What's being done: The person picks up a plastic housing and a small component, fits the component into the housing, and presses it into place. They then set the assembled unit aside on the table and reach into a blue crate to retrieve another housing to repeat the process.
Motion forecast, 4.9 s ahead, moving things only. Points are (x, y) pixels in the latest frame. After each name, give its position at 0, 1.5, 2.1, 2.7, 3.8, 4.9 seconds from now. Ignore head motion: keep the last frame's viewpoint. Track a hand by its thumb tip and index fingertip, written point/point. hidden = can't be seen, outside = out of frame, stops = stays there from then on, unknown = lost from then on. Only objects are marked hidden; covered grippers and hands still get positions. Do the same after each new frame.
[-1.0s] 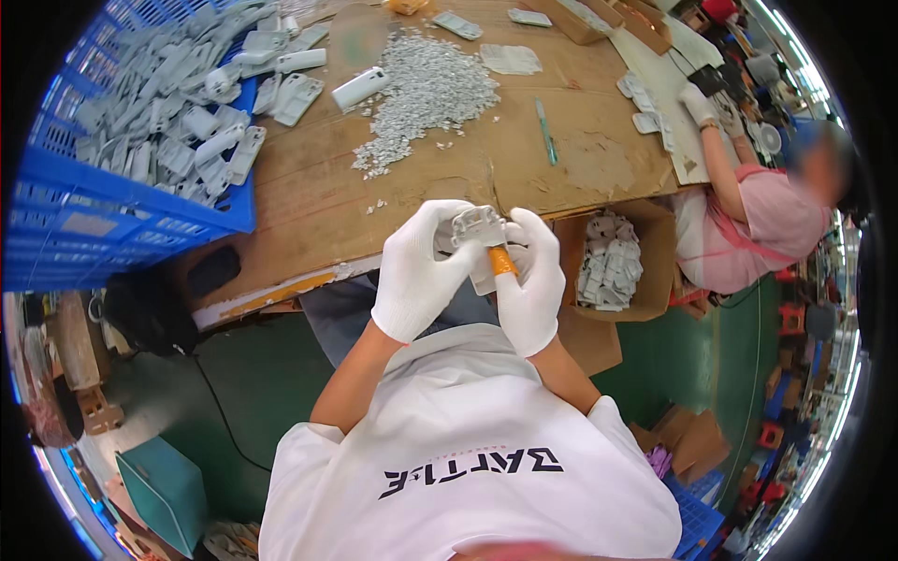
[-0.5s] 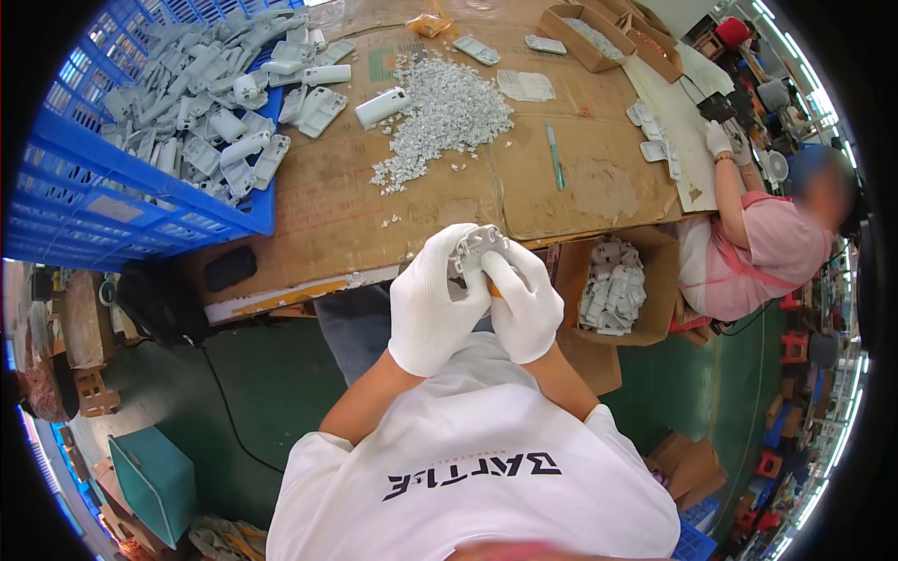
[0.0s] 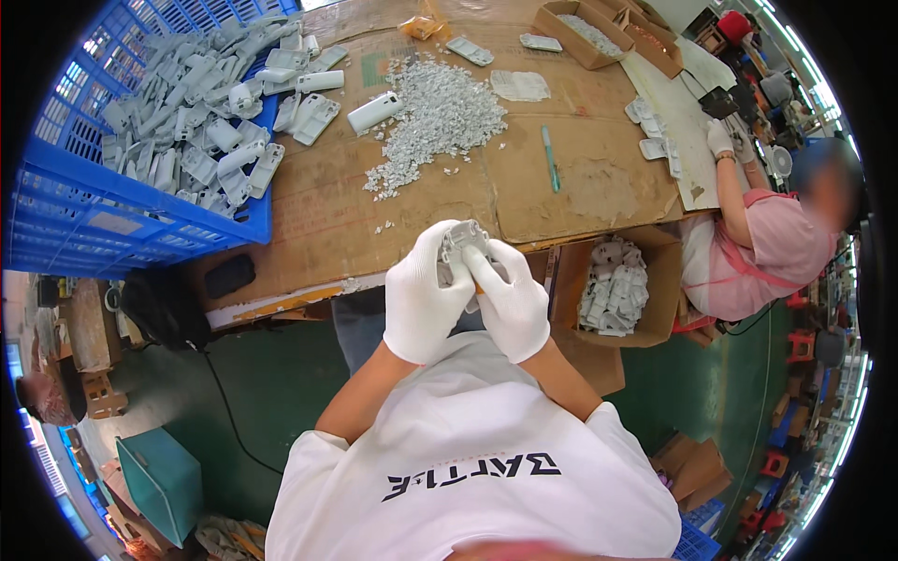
white plastic housing: (460, 248) (431, 181) (642, 112) (637, 103) (637, 103) hidden
white plastic housing: (375, 112) (375, 112) (393, 109) (351, 135) (364, 201) (372, 208)
small orange-handled tool: (478, 286) (467, 255) (629, 131) hidden (500, 175) (392, 195)
left hand: (461, 262)/(459, 225) (440, 216)/(436, 179) (391, 132)/(389, 98) (364, 143)/(356, 132) (358, 206)/(344, 197) (374, 206)/(366, 190)
right hand: (473, 288)/(467, 254) (455, 255)/(449, 220) (636, 131)/(638, 124) (497, 170)/(485, 151) (503, 174)/(502, 168) (391, 193)/(380, 181)

